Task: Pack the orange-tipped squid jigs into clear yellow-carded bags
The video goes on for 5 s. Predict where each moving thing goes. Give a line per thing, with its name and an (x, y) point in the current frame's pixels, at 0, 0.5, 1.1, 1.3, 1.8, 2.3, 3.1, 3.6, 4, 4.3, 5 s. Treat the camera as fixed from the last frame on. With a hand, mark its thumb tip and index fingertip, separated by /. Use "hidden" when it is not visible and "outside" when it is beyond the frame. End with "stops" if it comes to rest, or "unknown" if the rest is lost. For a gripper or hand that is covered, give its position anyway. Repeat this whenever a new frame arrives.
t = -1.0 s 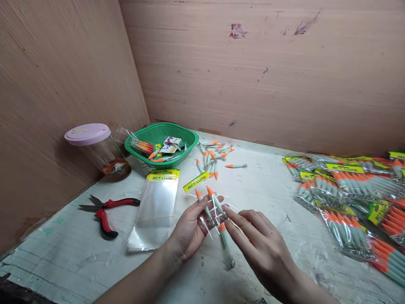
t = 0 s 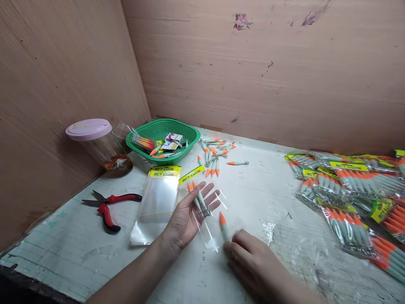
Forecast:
clear yellow-carded jig bag: (202, 203) (206, 207) (212, 210) (207, 209) (205, 206) (204, 205) (206, 204) (206, 205) (204, 204) stops
orange-tipped squid jig: (200, 198) (207, 204) (212, 207) (206, 205) (205, 203) (204, 203) (203, 200) stops
orange-tipped squid jig: (225, 231) (240, 246) (217, 203) (212, 202) (210, 200) (209, 200) (208, 197) (206, 199) stops
orange-tipped squid jig: (237, 163) (237, 163) (237, 163) (237, 163) (241, 170) (241, 242) (214, 194) (214, 198) (212, 196) stops
bunch of loose squid jigs: (213, 155) (213, 155) (213, 155) (213, 155) (213, 155) (213, 155) (213, 155) (213, 155) (213, 155) (213, 158) (221, 168)
left hand: (200, 188)/(205, 184) (209, 195)/(213, 192) (214, 199)/(222, 197) (211, 196)/(213, 192) (209, 194)/(211, 191) (208, 195)/(211, 192) (210, 198)/(214, 191) (213, 199)/(216, 193) (210, 197)/(214, 194) (209, 195)/(210, 192) (207, 195)/(208, 193)
right hand: (235, 254)/(228, 255) (258, 279)/(246, 275) (238, 233)/(233, 244) (237, 187)/(237, 190) (246, 177)/(241, 175) (267, 285)/(254, 272) (235, 211)/(232, 211) (234, 216)/(225, 217) (233, 186)/(234, 187) (207, 151)/(207, 147) (210, 157)/(213, 150)

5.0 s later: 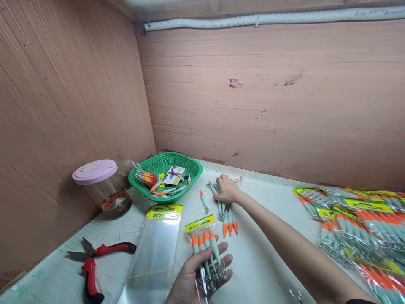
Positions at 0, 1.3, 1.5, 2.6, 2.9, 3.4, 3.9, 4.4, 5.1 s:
clear yellow-carded jig bag: (208, 254) (210, 264) (215, 270) (223, 284) (223, 285) (227, 287) (234, 290) (235, 294) outside
orange-tipped squid jig: (205, 253) (207, 258) (211, 263) (219, 275) (220, 279) (222, 279) (227, 283) (228, 285) outside
orange-tipped squid jig: (210, 252) (214, 256) (217, 260) (226, 273) (227, 277) (229, 278) (234, 282) (235, 285) outside
orange-tipped squid jig: (216, 250) (220, 255) (225, 261) (235, 275) (234, 277) (237, 281) (242, 287) (244, 289) outside
orange-tipped squid jig: hidden outside outside outside outside (249, 295) (253, 298) outside outside
bunch of loose squid jigs: (226, 205) (266, 238) stops
left hand: (212, 246)/(213, 241) (217, 253)/(219, 244) (222, 259)/(224, 250) (236, 272)/(237, 266) (244, 284)/(238, 267) (246, 288)/(243, 275) (252, 299)/(249, 282) (253, 298)/(253, 290) outside
right hand: (214, 192)/(216, 184) outside outside outside outside outside outside outside outside

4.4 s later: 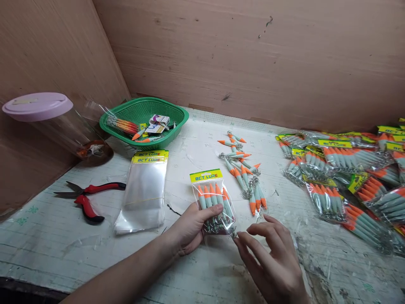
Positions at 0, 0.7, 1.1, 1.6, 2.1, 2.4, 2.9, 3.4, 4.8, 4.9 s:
clear yellow-carded jig bag: (213, 204) (228, 233) (230, 234) (231, 229) (231, 230) (231, 229) (230, 229) (231, 229) (230, 235) (231, 236)
orange-tipped squid jig: (208, 200) (222, 228) hidden hidden hidden hidden hidden hidden hidden hidden
orange-tipped squid jig: (214, 199) (227, 228) hidden hidden hidden hidden hidden hidden hidden hidden
orange-tipped squid jig: (220, 198) (234, 228) hidden hidden hidden hidden hidden hidden hidden hidden
orange-tipped squid jig: (228, 209) (240, 236) (244, 243) (242, 238) (241, 238) hidden hidden hidden hidden hidden
left hand: (227, 204)/(227, 202) (216, 236)/(205, 221) (232, 259)/(247, 226) (231, 256)/(247, 225) (231, 257)/(248, 222) (231, 251)/(246, 216) (232, 251)/(246, 214) (231, 254)/(244, 217) (218, 278)/(224, 283) (215, 276)/(222, 286)
right hand: (246, 240)/(241, 241) (253, 273)/(251, 275) (253, 270)/(252, 272) (256, 268)/(252, 267) (253, 267)/(245, 262) (255, 267)/(248, 267) (256, 265)/(248, 267) (253, 263)/(245, 267) (266, 292)/(248, 283) (268, 290)/(252, 286)

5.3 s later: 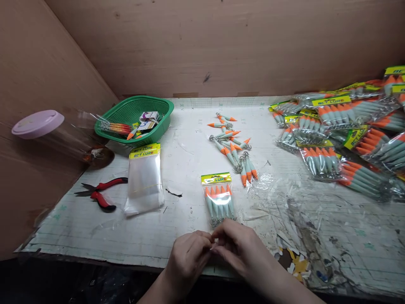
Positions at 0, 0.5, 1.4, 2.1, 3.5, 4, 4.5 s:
clear yellow-carded jig bag: (219, 205) (223, 208) (224, 211) (223, 215) (223, 213) (219, 210) outside
left hand: (212, 247)/(213, 256) (214, 249)/(213, 248) (206, 246)/(215, 253) (211, 231)/(215, 240) (211, 232)/(214, 241) (219, 221)/(214, 233) unknown
right hand: (216, 250)/(215, 248) (258, 232)/(261, 239) (257, 245)/(249, 246) (247, 227)/(246, 235) (247, 223)/(246, 234) (235, 222)/(238, 223) (361, 102)/(389, 100)

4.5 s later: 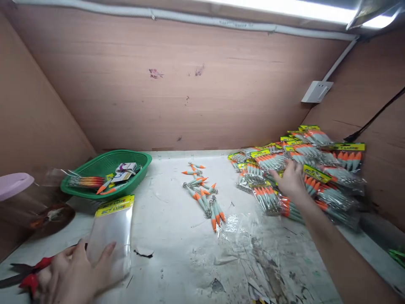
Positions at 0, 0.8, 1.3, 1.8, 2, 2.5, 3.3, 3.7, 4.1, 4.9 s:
clear yellow-carded jig bag: hidden (81, 235) (174, 224) (163, 214) (165, 213) (159, 219) (163, 216) (165, 217) stops
orange-tipped squid jig: hidden hidden hidden hidden hidden (201, 214) (225, 195) (222, 205) (224, 207) (211, 221)
orange-tipped squid jig: hidden hidden hidden hidden hidden (201, 207) (221, 193) (226, 198) (222, 199) (211, 216)
right hand: (265, 161)/(279, 158) (225, 241)/(221, 244) (200, 257)/(195, 240) (211, 215)/(203, 210) (206, 214)/(204, 214) (211, 224)/(210, 217) (238, 191)/(232, 189) (237, 195)/(231, 195) (234, 197)/(230, 199) (225, 238)/(214, 234)

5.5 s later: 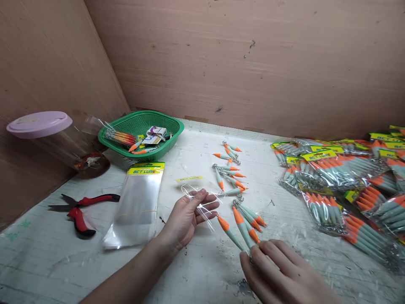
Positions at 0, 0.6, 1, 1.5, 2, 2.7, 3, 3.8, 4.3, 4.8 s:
clear yellow-carded jig bag: (198, 203) (202, 202) (200, 207) (205, 207) (202, 207) (209, 202) (204, 198) (211, 202) (205, 208) (204, 207)
orange-tipped squid jig: (232, 236) (226, 230) (215, 221) (226, 225) (218, 219) (214, 197) (208, 196) (216, 201) (211, 206) (210, 203)
orange-tipped squid jig: (243, 230) (241, 227) (238, 216) (216, 240) (213, 226) (211, 205) (205, 203) (213, 208) (212, 212) (212, 212)
left hand: (205, 191)/(207, 195) (210, 192)/(215, 195) (221, 203)/(220, 197) (218, 203)/(222, 201) (217, 202)/(222, 202) (220, 204)/(232, 196) (215, 202)/(229, 193) (223, 209)/(233, 199) (206, 195)/(213, 189) (202, 193)/(215, 190)
right hand: (259, 263)/(241, 263) (246, 257)/(234, 257) (246, 253)/(228, 233) (239, 246)/(232, 232) (229, 250)/(219, 243) (235, 228)/(221, 211) (238, 224)/(224, 208) (247, 218)/(241, 214) (240, 228)/(234, 234) (237, 225)/(232, 225)

